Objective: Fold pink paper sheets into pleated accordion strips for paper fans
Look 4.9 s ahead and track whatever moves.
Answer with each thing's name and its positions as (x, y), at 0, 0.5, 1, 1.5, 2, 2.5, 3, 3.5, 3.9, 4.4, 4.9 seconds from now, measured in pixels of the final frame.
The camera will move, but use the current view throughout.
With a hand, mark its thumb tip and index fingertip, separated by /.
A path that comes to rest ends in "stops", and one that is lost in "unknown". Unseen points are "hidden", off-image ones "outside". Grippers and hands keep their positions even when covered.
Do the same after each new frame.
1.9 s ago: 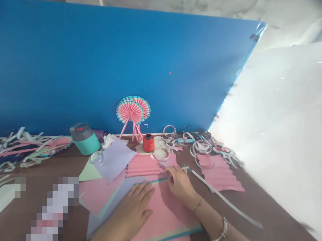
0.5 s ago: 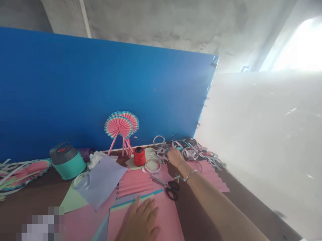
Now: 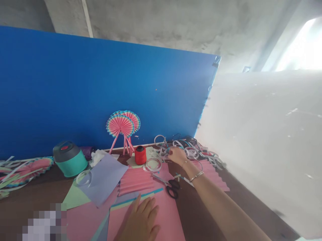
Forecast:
pink paper sheet with blue-striped edges: (145, 220) (145, 220) (145, 220) (145, 220) (149, 227) stops
short pale green paper strip: (167, 157) (159, 173) (153, 189) (177, 193) (181, 214) hidden hidden hidden hidden hidden hidden
left hand: (158, 227)/(160, 209) (143, 202)/(146, 189) (149, 196)/(145, 208) (152, 206)/(155, 210) (151, 216)/(158, 217) (150, 217)/(156, 219) (150, 216)/(156, 218) (150, 216)/(155, 219) (150, 216)/(155, 219) stops
right hand: (170, 156)/(169, 156) (164, 176)/(165, 173) (162, 193)/(157, 184) (168, 177)/(168, 179) (161, 195)/(162, 194) (162, 196)/(155, 193) (162, 196)/(157, 193) (162, 195)/(157, 192) (162, 196)/(156, 194) stops

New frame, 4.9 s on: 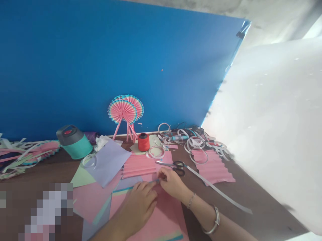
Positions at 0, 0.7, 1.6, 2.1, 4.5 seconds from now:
pink paper sheet with blue-striped edges: (150, 214) (151, 213) (149, 208) (147, 207) (148, 191)
left hand: (154, 200)/(157, 201) (155, 202)/(159, 198) (148, 189)/(148, 175) (143, 180)/(145, 181) (146, 165)/(144, 166)
right hand: (164, 182)/(159, 180) (167, 181)/(163, 180) (164, 178)/(162, 179) (162, 174)/(160, 177) (163, 162)/(164, 165)

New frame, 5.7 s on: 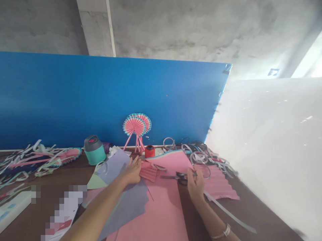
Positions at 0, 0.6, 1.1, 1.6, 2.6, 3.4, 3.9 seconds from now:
pink paper sheet with blue-striped edges: (172, 162) (185, 153) (188, 150) (192, 150) (167, 161) (154, 174) (154, 174)
pleated pink paper: (148, 171) (146, 163) (125, 169) stops
white tape roll: (160, 168) (160, 168) (160, 168) (166, 157) hidden (170, 148) (170, 148)
left hand: (137, 177)/(145, 162) (134, 163)/(140, 161) (146, 174)/(154, 163) (171, 160)/(169, 156) (139, 172)/(144, 158) (142, 193)/(143, 198) (142, 194)/(143, 194)
right hand: (189, 169)/(190, 168) (200, 167)/(199, 166) (199, 165)/(199, 166) (202, 165)/(201, 166) (175, 180)/(166, 178) (169, 192)/(169, 195) (169, 188)/(172, 193)

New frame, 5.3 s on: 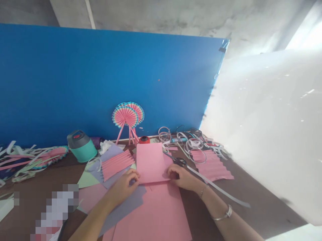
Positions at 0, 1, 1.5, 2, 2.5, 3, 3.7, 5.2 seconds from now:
left hand: (138, 180)/(137, 185) (138, 181)/(137, 186) (137, 182)/(136, 188) (135, 181)/(136, 186) (136, 187)/(151, 179) (135, 187)/(152, 183) (133, 193)/(145, 183) (145, 177)/(142, 190)
right hand: (173, 181)/(170, 179) (169, 181)/(171, 183) (170, 179)/(171, 182) (171, 179)/(172, 181) (172, 182)/(164, 179) (172, 183)/(160, 184) (171, 188)/(164, 183) (162, 181)/(159, 187)

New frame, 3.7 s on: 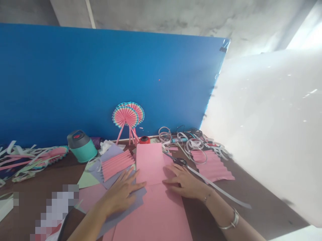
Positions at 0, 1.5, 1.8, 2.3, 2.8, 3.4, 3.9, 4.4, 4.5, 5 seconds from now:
pink paper sheet with blue-striped edges: (150, 165) (146, 162) (138, 162) (146, 161) (149, 167) stops
left hand: (133, 193)/(145, 183) (145, 177)/(143, 190) (134, 173)/(134, 173) (142, 180)/(148, 178) (142, 186)/(143, 190) (136, 182)/(133, 189) (135, 183)/(133, 187) (134, 183)/(134, 185) (135, 183)/(138, 181) (135, 189)/(152, 185)
right hand: (171, 189)/(164, 183) (163, 181)/(160, 187) (164, 181)/(160, 181) (165, 184)/(161, 178) (164, 181)/(165, 187) (165, 179)/(169, 184) (166, 179)/(170, 183) (168, 179)/(170, 182) (167, 179)/(170, 181) (165, 181)/(161, 181)

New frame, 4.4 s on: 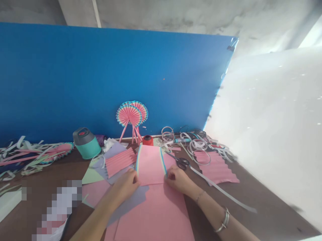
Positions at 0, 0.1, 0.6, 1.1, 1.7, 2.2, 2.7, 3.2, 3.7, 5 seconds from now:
pink paper sheet with blue-striped edges: (151, 165) (151, 165) (151, 165) (151, 165) (151, 165) (151, 165) (145, 163) (137, 167) (145, 168) (150, 173)
left hand: (136, 182)/(136, 184) (137, 181)/(141, 180) (137, 188)/(154, 184) (139, 187)/(154, 184) (134, 186)/(147, 185) (125, 181)/(138, 179) (146, 178)/(147, 183) (135, 179)/(141, 167) (148, 189)/(155, 182) (141, 189)/(141, 194)
right hand: (170, 179)/(172, 182) (170, 179)/(172, 181) (167, 181)/(163, 180) (168, 181)/(166, 184) (171, 184)/(168, 186) (170, 182)/(168, 185) (168, 183)/(162, 183) (172, 184)/(165, 178) (164, 187)/(163, 189) (170, 189)/(166, 189)

